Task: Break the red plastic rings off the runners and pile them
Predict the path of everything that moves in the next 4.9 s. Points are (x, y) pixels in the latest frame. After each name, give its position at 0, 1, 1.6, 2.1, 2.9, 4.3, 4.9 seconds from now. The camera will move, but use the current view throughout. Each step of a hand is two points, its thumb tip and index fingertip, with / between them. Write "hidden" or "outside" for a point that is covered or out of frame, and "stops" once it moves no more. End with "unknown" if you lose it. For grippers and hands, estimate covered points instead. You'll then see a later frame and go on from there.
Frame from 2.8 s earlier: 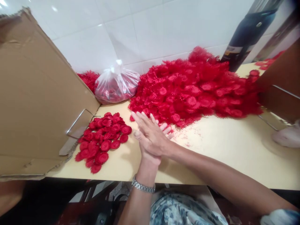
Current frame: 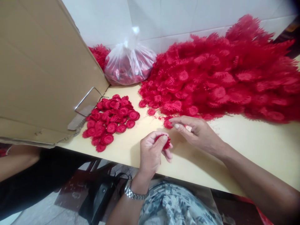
stack of red fringed rings: (165, 142) (168, 140) (166, 136) (167, 138) (169, 142) (170, 143) (167, 144)
left hand: (168, 135)/(168, 137) (174, 145)/(174, 134) (173, 143)/(175, 130) (172, 138)/(172, 131) (168, 129)/(170, 142) (176, 138)/(175, 142) (169, 132)/(168, 144)
right hand: (176, 125)/(169, 124) (173, 136)/(167, 136) (172, 138)/(170, 140) (191, 112)/(186, 108) (173, 133)/(174, 137) (188, 117)/(184, 121) (176, 131)/(173, 131)

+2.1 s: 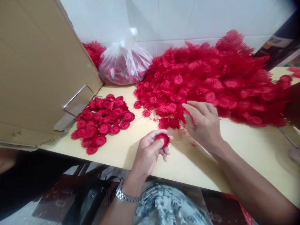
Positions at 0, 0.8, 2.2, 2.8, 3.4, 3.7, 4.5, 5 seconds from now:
stack of red fringed rings: (162, 140) (164, 144) (165, 145) (162, 145) (162, 143) (160, 142) (160, 141) (165, 145)
left hand: (167, 140)/(167, 133) (164, 130)/(165, 144) (171, 140)/(170, 144) (165, 133)/(163, 146) (160, 134)/(164, 144) (164, 137)/(162, 145) (164, 136)/(166, 142) (168, 134)/(166, 147)
right hand: (185, 115)/(181, 110) (168, 135)/(169, 139) (182, 119)/(178, 123) (172, 133)/(169, 133) (186, 115)/(184, 113) (182, 119)/(176, 116) (184, 116)/(182, 111) (164, 146)/(167, 139)

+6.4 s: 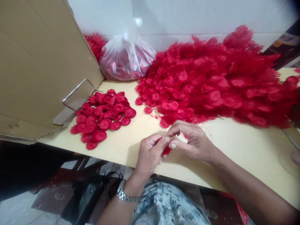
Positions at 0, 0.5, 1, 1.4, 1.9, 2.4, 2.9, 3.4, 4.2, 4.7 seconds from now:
stack of red fringed rings: (166, 148) (169, 154) (163, 142) (168, 149) (168, 147) (165, 143) (171, 145) (163, 143) (171, 149) (163, 140)
left hand: (169, 136)/(167, 149) (170, 141)/(167, 154) (166, 137)/(163, 146) (168, 133)/(166, 150) (170, 142)/(168, 151) (166, 136)/(165, 148) (168, 138)/(169, 150) (167, 137)/(165, 144) (173, 143)/(171, 152) (167, 136)/(164, 144)
right hand: (169, 142)/(170, 140) (185, 120)/(182, 124) (179, 124)/(173, 123) (167, 143)/(170, 142) (190, 113)/(186, 113) (171, 140)/(169, 137) (172, 136)/(170, 140) (184, 117)/(180, 116) (184, 121)/(181, 127) (179, 125)/(173, 122)

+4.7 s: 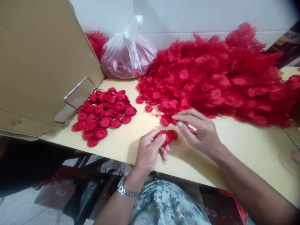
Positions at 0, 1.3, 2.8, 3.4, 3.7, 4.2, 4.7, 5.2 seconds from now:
stack of red fringed rings: (164, 138) (166, 144) (169, 144) (161, 141) (159, 140) (164, 138) (169, 144) (169, 140)
left hand: (167, 134)/(165, 141) (166, 130)/(163, 146) (164, 132)/(168, 148) (167, 138)/(165, 138) (165, 138)/(161, 138) (168, 133)/(164, 141) (168, 131)/(169, 144) (172, 137)/(171, 143)
right hand: (180, 123)/(173, 120) (167, 141)/(170, 139) (170, 136)/(171, 139) (193, 109)/(190, 109) (186, 116)/(182, 116) (179, 126)/(176, 127) (170, 136)/(171, 139) (192, 111)/(187, 111)

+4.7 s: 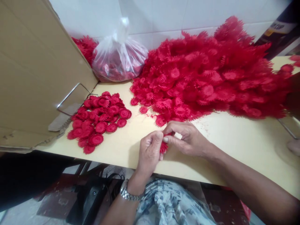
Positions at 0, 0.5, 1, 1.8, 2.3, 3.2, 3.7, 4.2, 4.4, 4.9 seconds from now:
stack of red fringed rings: (164, 146) (164, 142) (159, 140) (160, 139) (163, 134) (167, 134) (163, 138) (165, 143) (160, 141) (164, 138)
left hand: (162, 133)/(164, 145) (166, 138)/(165, 144) (162, 135)/(159, 145) (164, 135)/(162, 148) (162, 137)/(163, 134) (170, 137)/(167, 140) (162, 136)/(163, 140) (167, 139)/(166, 145) (162, 136)/(163, 141) (163, 136)/(167, 140)
right hand: (164, 137)/(165, 140) (185, 110)/(180, 111) (174, 120)/(169, 120) (160, 149)/(165, 142) (164, 134)/(164, 136) (166, 129)/(175, 141) (165, 136)/(163, 137) (188, 108)/(184, 110) (180, 115)/(176, 112) (162, 137)/(166, 138)

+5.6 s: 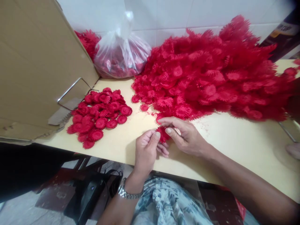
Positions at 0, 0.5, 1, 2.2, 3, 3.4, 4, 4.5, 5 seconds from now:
left hand: (162, 132)/(163, 140) (165, 135)/(166, 144) (159, 133)/(162, 138) (179, 134)/(179, 136) (180, 133)/(180, 135) (177, 134)/(179, 138) (160, 127)/(156, 143) (158, 129)/(162, 143) (158, 135)/(164, 139)
right hand: (167, 130)/(160, 126) (167, 130)/(168, 135) (178, 117)/(177, 115) (181, 119)/(177, 122) (180, 119)/(176, 122) (181, 118)/(177, 123) (171, 126)/(169, 132) (165, 133)/(163, 136) (165, 132)/(163, 132)

